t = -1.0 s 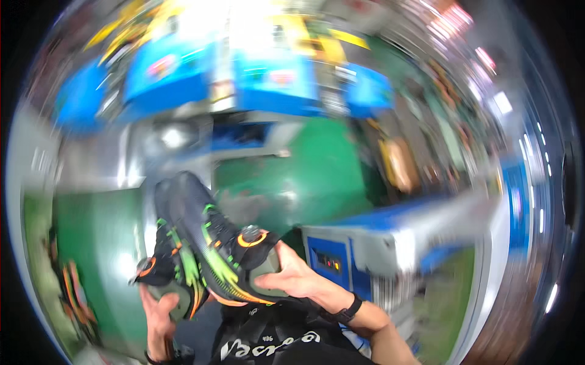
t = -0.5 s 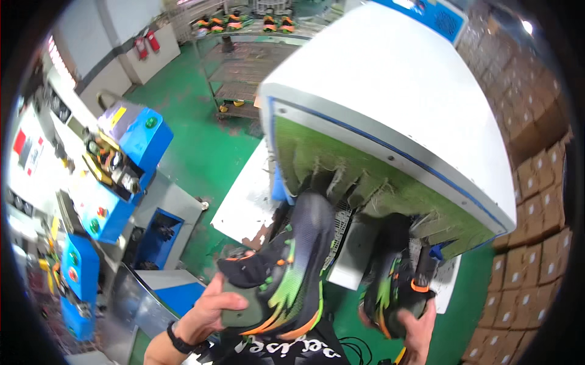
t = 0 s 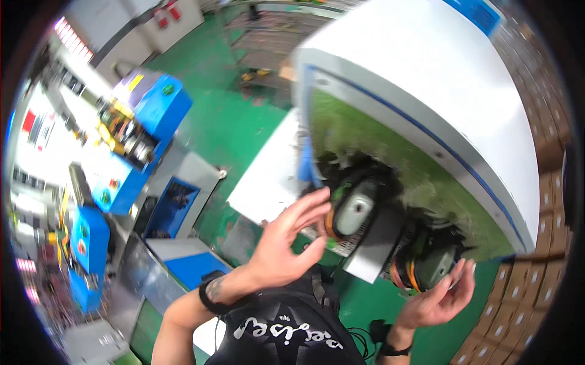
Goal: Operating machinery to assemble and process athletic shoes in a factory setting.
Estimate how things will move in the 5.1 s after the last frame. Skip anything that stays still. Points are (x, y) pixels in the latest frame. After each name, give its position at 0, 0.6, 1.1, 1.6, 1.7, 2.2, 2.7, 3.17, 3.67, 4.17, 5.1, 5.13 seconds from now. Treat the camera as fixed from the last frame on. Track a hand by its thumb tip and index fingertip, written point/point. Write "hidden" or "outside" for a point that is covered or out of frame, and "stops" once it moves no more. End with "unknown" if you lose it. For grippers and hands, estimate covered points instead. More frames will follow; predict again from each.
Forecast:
black, green and orange sneaker: hidden outside outside (182, 325) (163, 312) (117, 269) (158, 90) (172, 82) (124, 115) (126, 122) (106, 125) (106, 125)
black, green and orange sneaker: (117, 125) (117, 125) (117, 125) (117, 125) (117, 125) (117, 125) (117, 125) (117, 119) (124, 229) (133, 240) (148, 258) (150, 262)
left hand: (319, 245)/(317, 199) (204, 355)/(201, 357) outside outside (201, 362)/outside (126, 281)/(126, 276) (122, 118)/(120, 128) (117, 119)/(116, 118) (134, 250)/(137, 251) (187, 289)/(195, 287) (166, 281)/(166, 278) (168, 285)/(168, 283)
right hand: (451, 277)/(472, 266) (153, 323)/(152, 323) outside (166, 317)/(171, 310) (153, 303)/(158, 296) (130, 256)/(127, 255) (174, 89)/(177, 83) (180, 82)/(179, 82) (120, 109)/(123, 110) (126, 121)/(127, 114) (121, 229)/(109, 219) (124, 236)/(112, 227)

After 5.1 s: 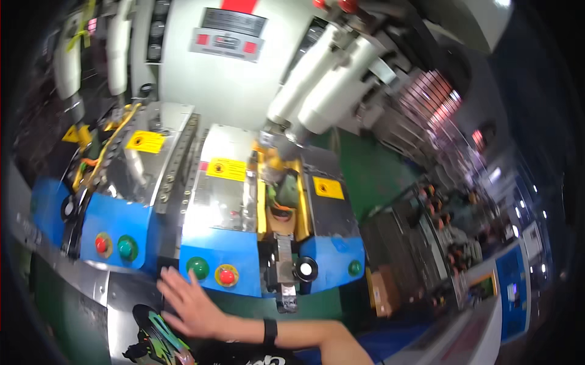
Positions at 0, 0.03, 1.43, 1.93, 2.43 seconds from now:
black, green and orange sneaker: (161, 338) (158, 341) (86, 354) (86, 354) hidden
right hand: (168, 305)/(165, 274) (167, 320)/(160, 290) unknown

